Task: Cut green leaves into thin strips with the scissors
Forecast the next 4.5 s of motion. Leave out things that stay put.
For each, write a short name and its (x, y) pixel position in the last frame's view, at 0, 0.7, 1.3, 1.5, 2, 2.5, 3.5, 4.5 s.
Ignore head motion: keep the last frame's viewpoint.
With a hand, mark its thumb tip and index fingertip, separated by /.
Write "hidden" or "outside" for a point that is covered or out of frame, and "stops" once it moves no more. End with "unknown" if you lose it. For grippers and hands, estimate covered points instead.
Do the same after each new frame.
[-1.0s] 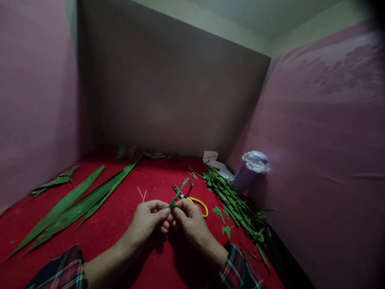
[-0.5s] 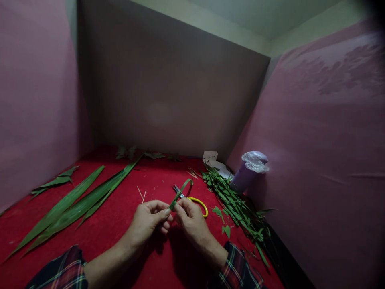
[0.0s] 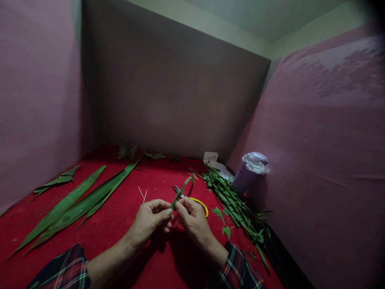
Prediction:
folded green leaf strip: (174, 206) (173, 204) (173, 204) (173, 205) (173, 204) (174, 204) (185, 220) (181, 223)
left hand: (176, 210)/(172, 210) (174, 206)/(171, 209) (176, 208)/(172, 211) (175, 207)/(173, 210) (176, 205)/(171, 211) (175, 204)/(171, 212) (165, 226)/(179, 217) (155, 242)/(176, 226)
right hand: (176, 203)/(176, 213) (174, 207)/(176, 215) (174, 205)/(175, 213) (174, 205)/(175, 214) (175, 205)/(176, 215) (189, 196)/(185, 193) (212, 208)/(205, 211) (211, 222)/(203, 232)

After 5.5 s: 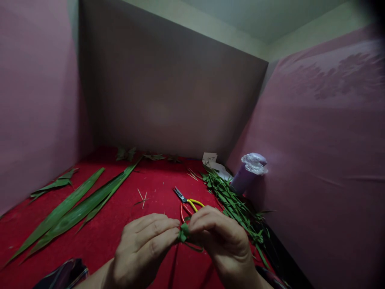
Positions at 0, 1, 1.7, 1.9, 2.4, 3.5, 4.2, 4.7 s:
folded green leaf strip: (183, 233) (186, 230) (181, 226) (182, 226) (186, 232) (187, 225) (185, 222) (184, 224)
left hand: (175, 237)/(184, 233) (173, 229)/(184, 228) (174, 232)/(182, 230) (174, 230)/(183, 230) (178, 234)/(185, 237) (176, 232)/(182, 233) stops
right hand: (194, 233)/(189, 235) (196, 233)/(191, 241) (194, 228)/(185, 230) (196, 230)/(187, 216) (198, 231)/(190, 237) (200, 230)/(199, 225) (199, 221)/(198, 219) (200, 218)/(200, 219)

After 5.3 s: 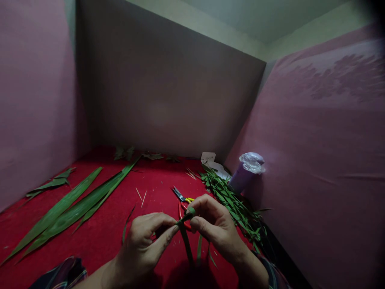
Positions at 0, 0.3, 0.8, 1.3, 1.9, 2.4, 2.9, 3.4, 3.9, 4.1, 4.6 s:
folded green leaf strip: (183, 222) (181, 220) (180, 218) (182, 220) (181, 219) (179, 219) (180, 220) (181, 226) (182, 228) (184, 233) (187, 246)
left hand: (177, 229)/(181, 232) (176, 228)/(179, 230) (175, 223)/(178, 227) (176, 225)/(178, 230) (176, 223)/(179, 228) (175, 223)/(178, 228) (175, 222)/(179, 227) (174, 228)/(178, 232) (175, 229)/(180, 233) (176, 233)/(182, 237) (167, 259)/(182, 245)
right hand: (191, 221)/(191, 213) (186, 227)/(182, 209) (184, 217)/(185, 227) (187, 229)/(183, 238) (197, 221)/(187, 209) (196, 221)/(190, 208) (183, 218)/(181, 222) (185, 224)/(179, 234) (187, 228)/(178, 225) (188, 227)/(181, 233) (188, 238)/(181, 237)

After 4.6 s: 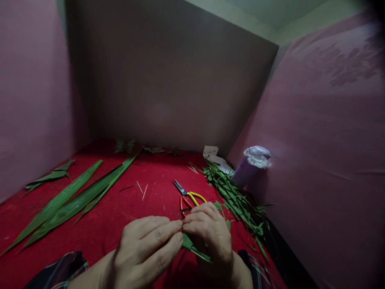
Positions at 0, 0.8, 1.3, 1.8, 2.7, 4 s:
folded green leaf strip: (188, 243) (189, 232) (175, 208) (169, 199) (172, 204) (174, 206)
scissors with red and yellow handles: (186, 196) (186, 196) (190, 196) (201, 193) (197, 203) (201, 199)
left hand: (167, 257)/(183, 241) (179, 234)/(189, 237) (173, 208)/(169, 216) (169, 199)/(165, 207) (173, 203)/(167, 212) (174, 205)/(167, 214)
right hand: (189, 235)/(182, 234) (208, 195)/(202, 200) (200, 210)/(195, 201) (199, 207)/(198, 184) (191, 219)/(194, 193) (200, 204)/(199, 189)

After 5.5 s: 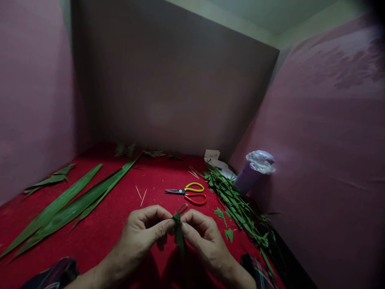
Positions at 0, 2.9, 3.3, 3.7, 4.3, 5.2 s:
folded green leaf strip: (177, 221) (190, 272) (186, 235) (181, 226) (178, 221) (176, 225)
left hand: (177, 223)/(175, 228) outside/(182, 270) (181, 241)/(192, 237) (182, 229)/(181, 233) (179, 224)/(179, 225) (181, 227)/(177, 230)
right hand: (181, 223)/(178, 234) (198, 268)/(188, 258) (191, 239)/(186, 243) (187, 229)/(187, 240) (184, 228)/(182, 238) (181, 235)/(182, 245)

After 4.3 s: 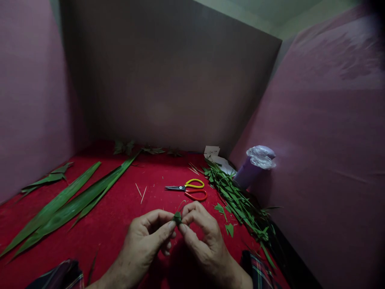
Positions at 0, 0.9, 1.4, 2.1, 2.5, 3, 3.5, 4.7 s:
left hand: (179, 221)/(180, 222) (182, 223)/(178, 227) (180, 222)/(179, 232) (179, 221)/(176, 232) (180, 222)/(177, 234) (179, 220)/(175, 233) (179, 217)/(176, 229) (180, 221)/(176, 233)
right hand: (184, 225)/(183, 234) (182, 232)/(183, 242) (184, 226)/(186, 237) (183, 229)/(184, 239) (183, 232)/(187, 244) (186, 218)/(186, 235) (181, 223)/(181, 234) (180, 231)/(181, 245)

